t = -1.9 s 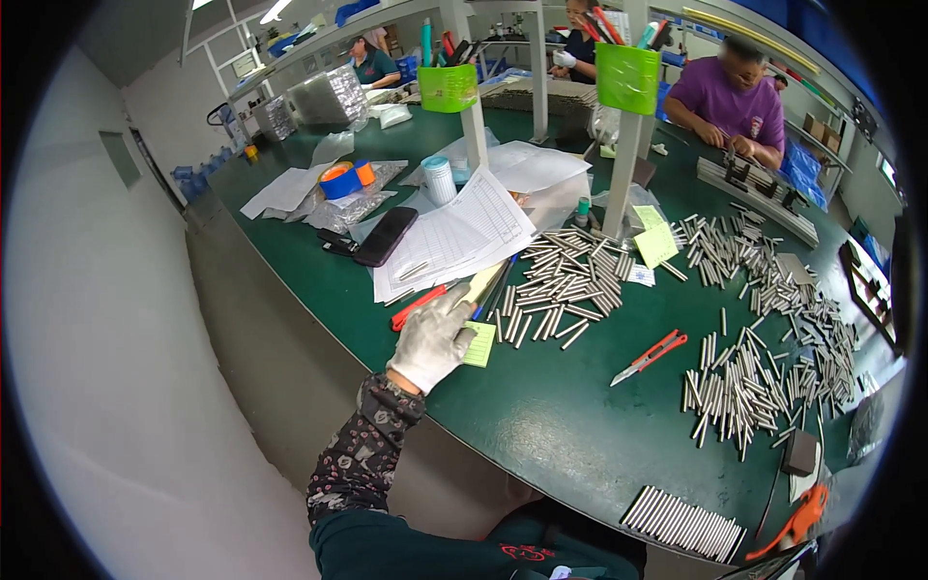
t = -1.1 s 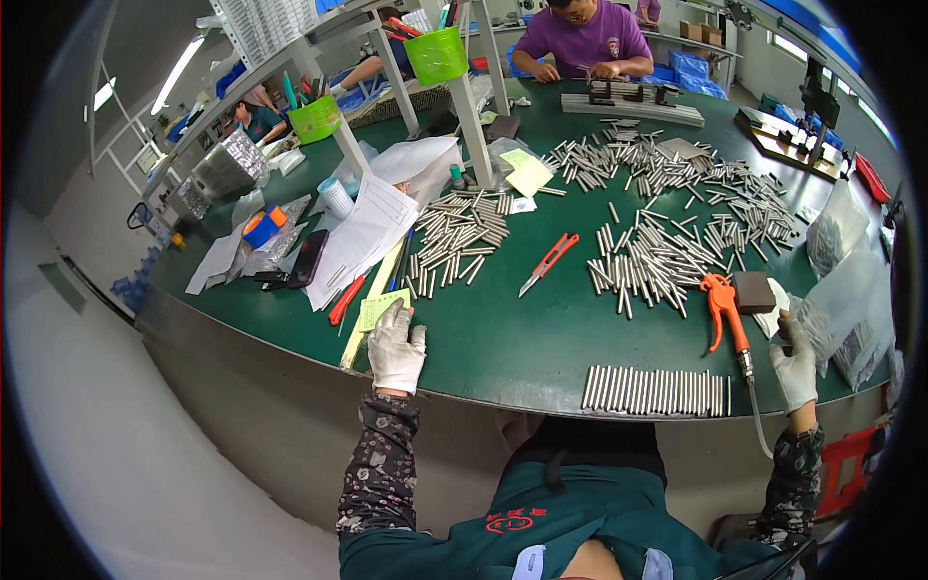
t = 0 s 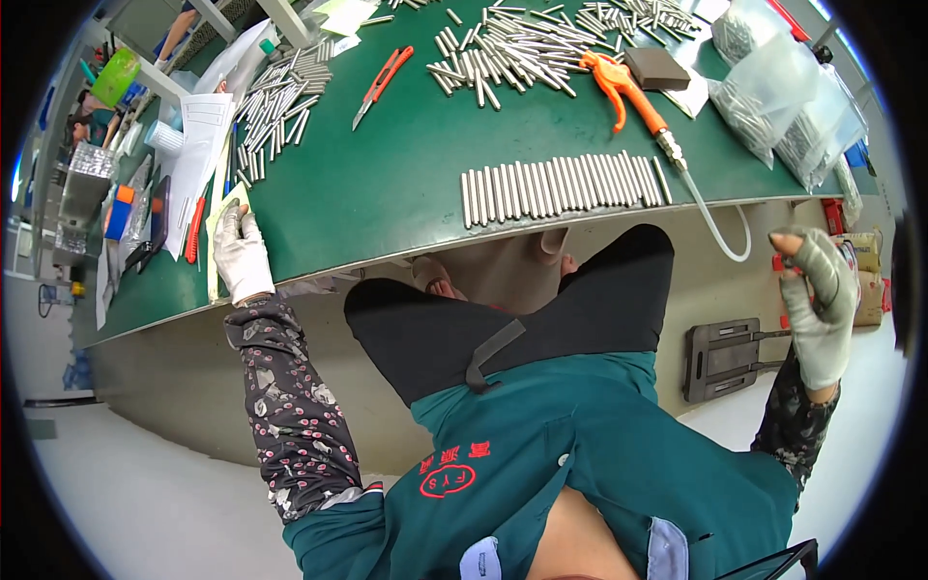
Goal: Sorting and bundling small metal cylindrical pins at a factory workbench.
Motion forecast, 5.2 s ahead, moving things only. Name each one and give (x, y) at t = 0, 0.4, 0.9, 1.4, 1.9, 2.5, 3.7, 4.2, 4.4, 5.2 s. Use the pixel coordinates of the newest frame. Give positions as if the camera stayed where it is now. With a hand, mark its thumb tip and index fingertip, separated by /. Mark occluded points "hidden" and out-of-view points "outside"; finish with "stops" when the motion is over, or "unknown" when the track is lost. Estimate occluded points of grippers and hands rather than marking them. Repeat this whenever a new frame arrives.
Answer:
white paper sheet: (236, 58) (236, 58) (236, 58) (236, 58) (226, 69) (216, 70) hidden (213, 74) (216, 70) (233, 64)
small clear plastic bag: hidden hidden hidden hidden hidden (216, 65) (226, 63) (215, 38) (181, 24) hidden
left hand: (247, 214)/(238, 202) (256, 222)/(249, 212) (269, 231)/(260, 223) (249, 197)/(240, 184) (258, 80)/(257, 73) (205, 105)/(201, 98) unknown
right hand: (787, 271)/(784, 240) (701, 203)/(692, 171) (459, 102)/(458, 82) (323, 100)/(326, 98) (275, 92)/(281, 95) (275, 38)/(286, 26) (259, 51)/(275, 36) (255, 40)/(256, 40) (234, 30)/(238, 29) outside

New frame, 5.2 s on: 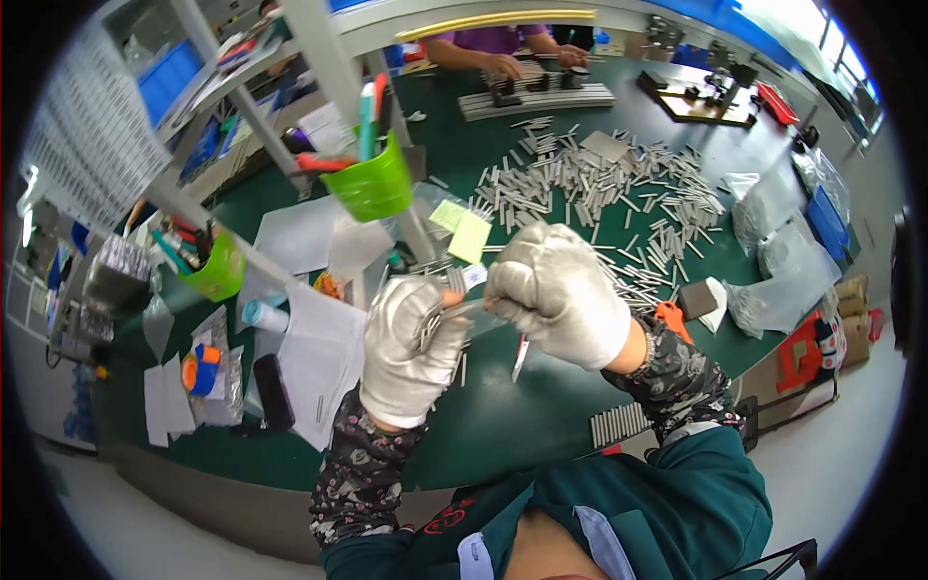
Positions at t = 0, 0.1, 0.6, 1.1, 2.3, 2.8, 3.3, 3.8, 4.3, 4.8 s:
small clear plastic bag: (473, 315) (546, 331) (681, 247) hidden hidden hidden hidden hidden hidden hidden
left hand: (465, 316)/(450, 302) (494, 314)/(482, 301) (603, 278)/(599, 241) (453, 399)/(424, 375) (499, 394)/(486, 377) (495, 389)/(486, 370) (490, 394)/(482, 375) (485, 395)/(476, 374) (490, 399)/(486, 380) (613, 438)/(615, 390)
right hand: (491, 310)/(500, 299) (530, 312)/(537, 300) (664, 246)/(657, 240) (693, 134)/(698, 134) (705, 557)/(711, 547) (688, 428)/(691, 406) (665, 408)/(656, 379) (680, 398)/(673, 375) (662, 419)/(660, 384) (631, 432)/(636, 386)

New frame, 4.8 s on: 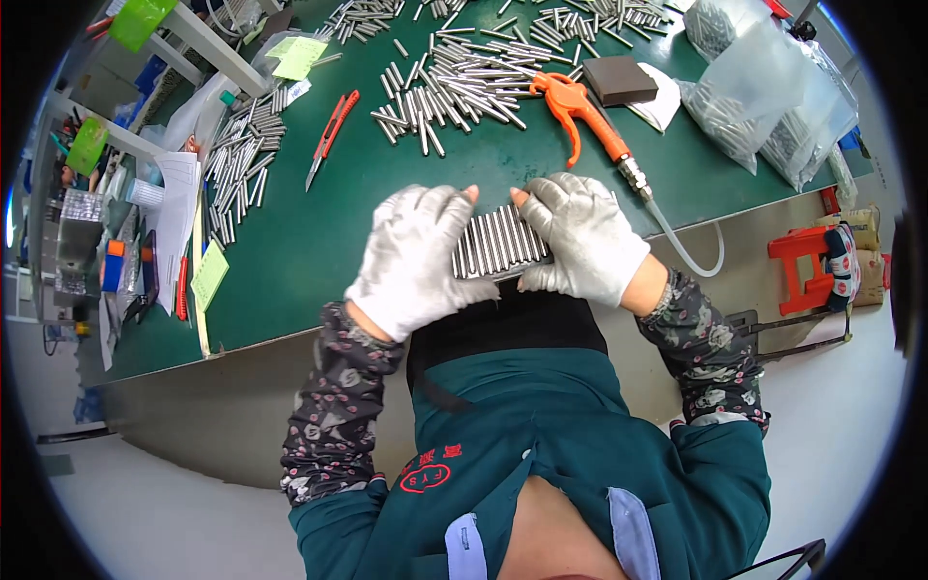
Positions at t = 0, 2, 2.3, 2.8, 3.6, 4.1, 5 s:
orange air blow gun: (570, 104) (566, 102) (616, 78) (607, 294) (681, 344) (665, 356) (647, 360)
batch of metal pins: (493, 244) (527, 238) stops
left hand: (488, 288)/(468, 191) (490, 284)/(465, 210) (494, 285)/(468, 209) (420, 303)/(430, 182) (553, 294)/(601, 201) (568, 298)/(616, 212) (498, 277)/(542, 170)
right hand: (526, 281)/(521, 194) (603, 155)/(617, 145) (653, 155)/(658, 144) (631, 342)/(632, 320) (660, 367)/(657, 351) (652, 370)/(651, 364) (636, 372)/(635, 362)

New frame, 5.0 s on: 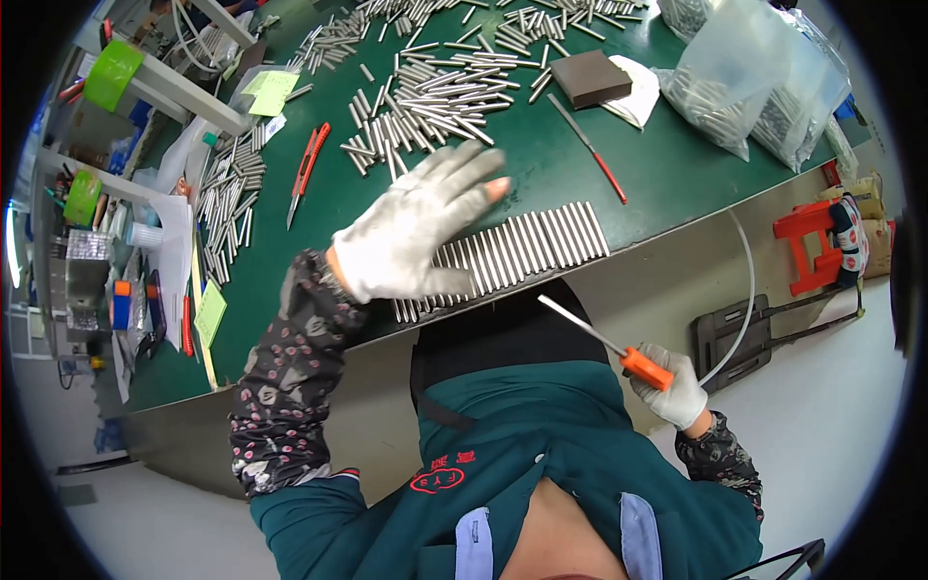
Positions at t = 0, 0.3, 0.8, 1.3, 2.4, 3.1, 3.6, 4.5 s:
orange air blow gun: (645, 368) (602, 376) (625, 353) (654, 51) (627, 68) stops
batch of metal pins: (500, 258) (500, 258) (500, 258) (500, 258) (482, 265) (473, 273) (483, 263) (498, 344)
left hand: (478, 300)/(513, 187) (449, 354)/(475, 254) (449, 348)/(474, 256) (452, 354)/(477, 259) (424, 335)/(404, 285) (472, 308)/(458, 252) (454, 364)/(453, 339) (516, 343)/(540, 299)
right hand: (636, 379)/(634, 370) (607, 388)/(601, 375) (618, 373)/(613, 340) (643, 74)/(647, 58) (548, 242)/(540, 198) (457, 300)/(441, 239) (486, 311)/(468, 270) (498, 418)/(465, 295)

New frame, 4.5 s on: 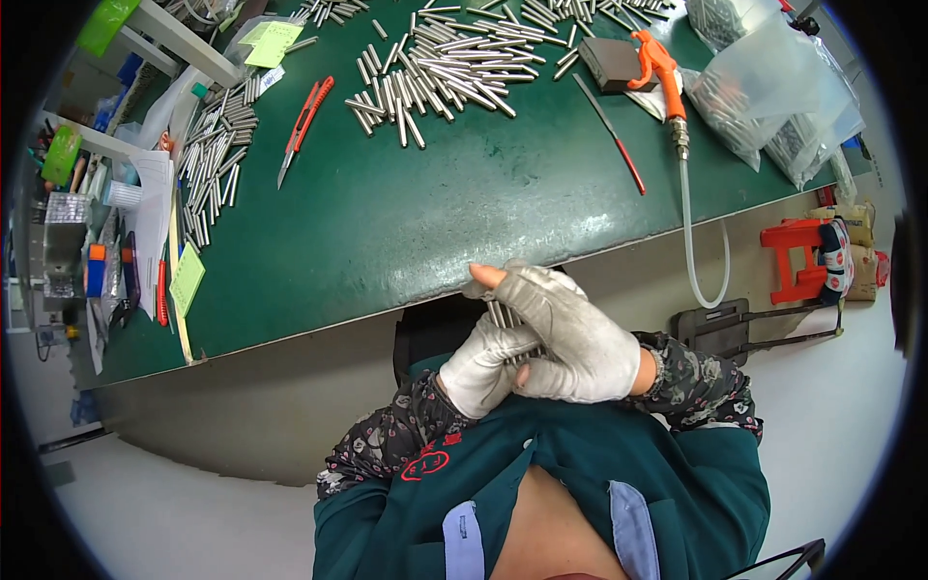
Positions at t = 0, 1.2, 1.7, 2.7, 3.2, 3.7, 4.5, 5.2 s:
batch of metal pins: (510, 326) (432, 253) (421, 156) (424, 163) (441, 165) (450, 165) (452, 171) (443, 258)
dark brown sanding block: (612, 64) (612, 64) (612, 64) (612, 64) (618, 21) (528, 64) (553, 104) (608, 120)
left hand: (528, 327)/(549, 281) (499, 284)/(486, 211) (468, 169)/(434, 126) (457, 187)/(430, 132) (465, 189)/(434, 130) (474, 193)/(450, 129) (477, 200)/(449, 125) (479, 292)/(453, 223)
right hand: (514, 408)/(478, 271) (472, 284)/(414, 191) (446, 191)/(447, 121) (563, 82)/(556, 46) (615, 37)/(610, 3) (495, 120)/(484, 73) (532, 134)/(535, 90) (478, 283)/(469, 239)

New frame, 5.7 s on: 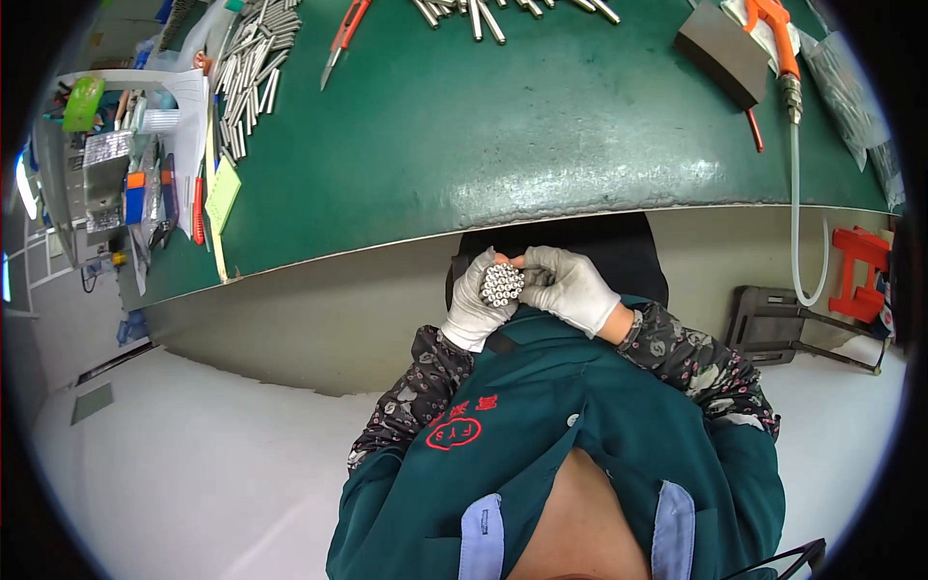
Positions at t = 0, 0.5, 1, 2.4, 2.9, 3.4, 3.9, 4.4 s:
orange air blow gun: (773, 17) (773, 17) (773, 17) (773, 17) (773, 17) (750, 10) hidden (673, 362)
batch of metal pins: (502, 284) (501, 279) (502, 282) (506, 290) (505, 287) (496, 270) (503, 264) (511, 270)
left hand: (514, 295)/(497, 253) (519, 293)/(502, 258) (521, 297)/(506, 265) (526, 305)/(511, 268) (513, 299)/(501, 256) (512, 285)/(499, 255) (519, 279)/(507, 249) (525, 282)/(518, 248)
right hand: (514, 296)/(509, 266) (517, 286)/(508, 265) (515, 283)/(511, 266) (516, 276)/(520, 272) (611, 258)/(604, 237) (761, 56)/(768, 72) (848, 165)/(843, 117) (682, 411)/(668, 389)

